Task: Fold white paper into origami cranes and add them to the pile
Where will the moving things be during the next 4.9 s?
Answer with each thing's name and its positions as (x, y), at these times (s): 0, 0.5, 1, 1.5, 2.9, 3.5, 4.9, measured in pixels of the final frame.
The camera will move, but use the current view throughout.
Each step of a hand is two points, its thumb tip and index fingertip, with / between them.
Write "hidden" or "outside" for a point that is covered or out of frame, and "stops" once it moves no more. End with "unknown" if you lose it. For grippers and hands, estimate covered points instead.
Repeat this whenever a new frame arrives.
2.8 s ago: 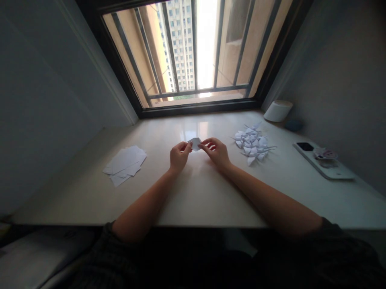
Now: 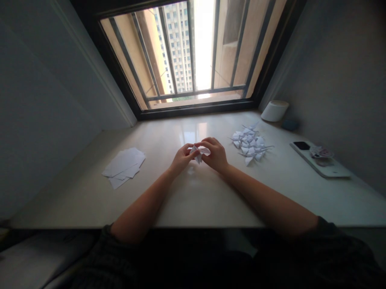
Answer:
partly folded white paper crane: (197, 154) (197, 151) (191, 145) (193, 145) (191, 145) (194, 147) (192, 150)
right hand: (199, 152)/(195, 147) (202, 149)/(194, 146) (199, 147)/(196, 142) (202, 144)/(202, 143) (197, 149)/(197, 142) (198, 148)/(198, 142) (198, 148)/(195, 145)

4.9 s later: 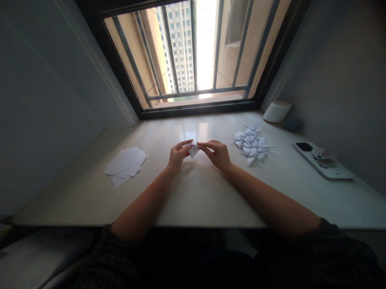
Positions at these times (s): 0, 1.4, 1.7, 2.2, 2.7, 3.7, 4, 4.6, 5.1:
left hand: (193, 145)/(193, 141) (195, 149)/(195, 142) (195, 148)/(196, 143) (199, 151)/(198, 144) (198, 149)/(198, 145) (194, 146)/(193, 143) (199, 151)/(199, 145) stops

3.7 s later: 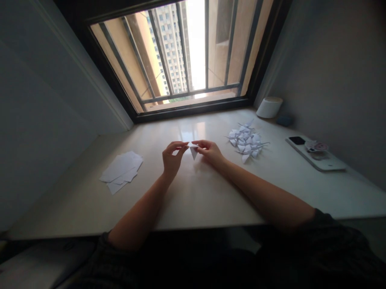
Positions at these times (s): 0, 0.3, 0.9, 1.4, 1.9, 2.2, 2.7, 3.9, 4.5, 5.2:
left hand: (189, 147)/(188, 144) (194, 152)/(194, 145) (195, 150)/(197, 149) (194, 150)/(195, 148) (193, 148)/(195, 149) (193, 148)/(195, 151) (192, 148)/(193, 148) (188, 147)/(188, 146) (190, 147)/(189, 143) (193, 149)/(194, 148)

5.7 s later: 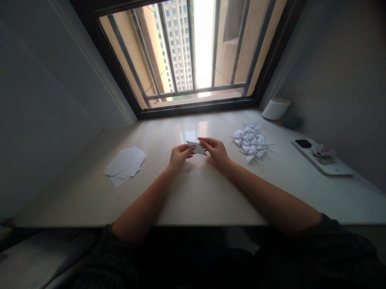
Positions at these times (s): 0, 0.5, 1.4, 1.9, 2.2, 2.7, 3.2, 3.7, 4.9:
left hand: (196, 147)/(196, 148) (197, 147)/(197, 148) (193, 145)/(193, 145) (194, 145)/(195, 146) (194, 144)/(194, 145) (189, 141)/(190, 140) (170, 134)/(173, 134) (194, 145)/(195, 147) (193, 144)/(193, 146)
right hand: (200, 143)/(198, 141) (199, 144)/(199, 146) (196, 147)/(196, 150) (196, 148)/(197, 152) (196, 149)/(197, 154) (194, 150)/(195, 153) (196, 149)/(198, 154) (194, 150)/(199, 157) (195, 148)/(196, 151)

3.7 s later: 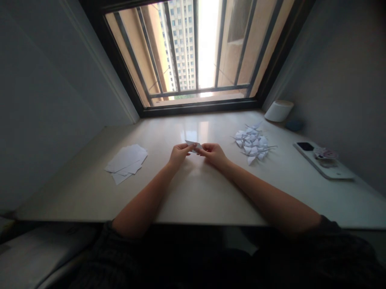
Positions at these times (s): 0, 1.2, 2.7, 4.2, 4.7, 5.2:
left hand: (196, 144)/(197, 147) (195, 143)/(195, 145) (197, 143)/(198, 144) (191, 138)/(194, 145) (189, 138)/(192, 145) (191, 138)/(194, 137)
right hand: (196, 150)/(200, 156) (197, 147)/(198, 150) (196, 149)/(200, 149) (198, 147)/(201, 144) (196, 152)/(195, 146) (199, 147)/(197, 146)

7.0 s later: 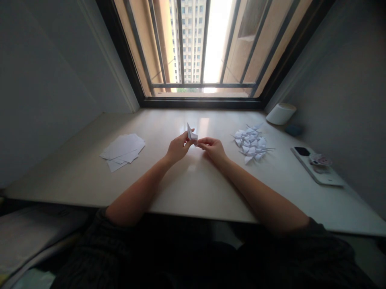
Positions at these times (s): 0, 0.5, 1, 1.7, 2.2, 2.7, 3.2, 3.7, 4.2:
partly folded white paper crane: (192, 136) (194, 139) (200, 143) (195, 136) stops
left hand: (195, 140)/(194, 131) (199, 140)/(199, 137) (203, 145)/(201, 151) (198, 141)/(200, 141) (194, 139)/(195, 137) unknown
right hand: (196, 144)/(197, 143) (202, 140)/(202, 137) (203, 143)/(198, 138) (202, 141)/(197, 134) (203, 140)/(199, 134) (195, 144)/(197, 133) (199, 140)/(199, 133) (199, 141)/(198, 135) (199, 142)/(196, 135)

